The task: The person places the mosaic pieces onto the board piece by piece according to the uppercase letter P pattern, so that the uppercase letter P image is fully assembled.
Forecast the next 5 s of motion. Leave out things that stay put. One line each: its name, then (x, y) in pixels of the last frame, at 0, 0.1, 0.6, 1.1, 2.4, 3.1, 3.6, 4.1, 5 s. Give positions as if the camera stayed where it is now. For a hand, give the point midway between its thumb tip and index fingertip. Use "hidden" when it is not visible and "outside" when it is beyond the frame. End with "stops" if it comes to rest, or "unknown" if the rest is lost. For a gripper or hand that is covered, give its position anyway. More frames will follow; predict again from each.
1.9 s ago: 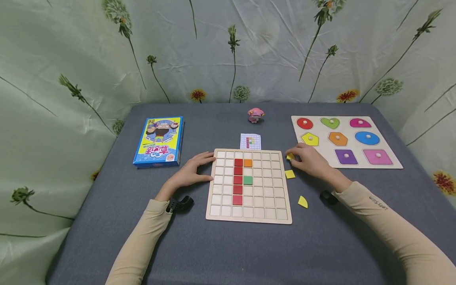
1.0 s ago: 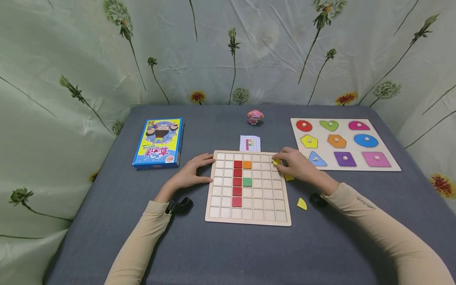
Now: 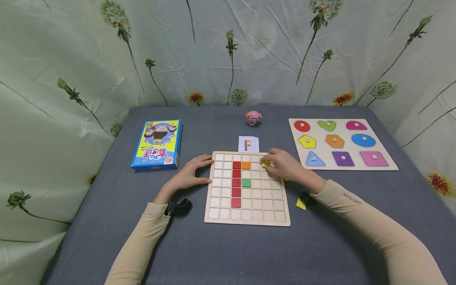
yellow quarter-circle mosaic piece: (265, 164) (263, 164) (259, 165) (256, 165) stops
right hand: (261, 166) (259, 166) (255, 166) (252, 167) (260, 166) (275, 168) (281, 170) (284, 173) (286, 180)

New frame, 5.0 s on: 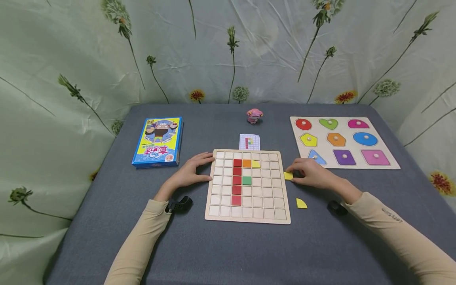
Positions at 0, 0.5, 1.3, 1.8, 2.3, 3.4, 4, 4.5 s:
yellow square mosaic piece: (289, 176) (289, 173) (277, 172) (269, 173) (263, 173) (257, 172) stops
right hand: (287, 178) (288, 176) (275, 174) (267, 175) (261, 176) (256, 175) (271, 179) (284, 192)

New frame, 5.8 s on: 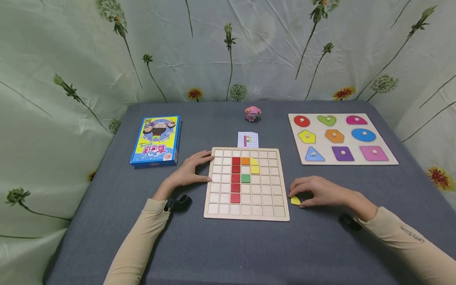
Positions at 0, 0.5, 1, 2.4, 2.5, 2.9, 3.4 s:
yellow quarter-circle mosaic piece: (295, 200) (299, 196) (295, 191) (268, 182) (266, 182) (258, 180) (255, 179)
right hand: (292, 204) (293, 203) (290, 197) (263, 187) (261, 186) (253, 185) (249, 185)

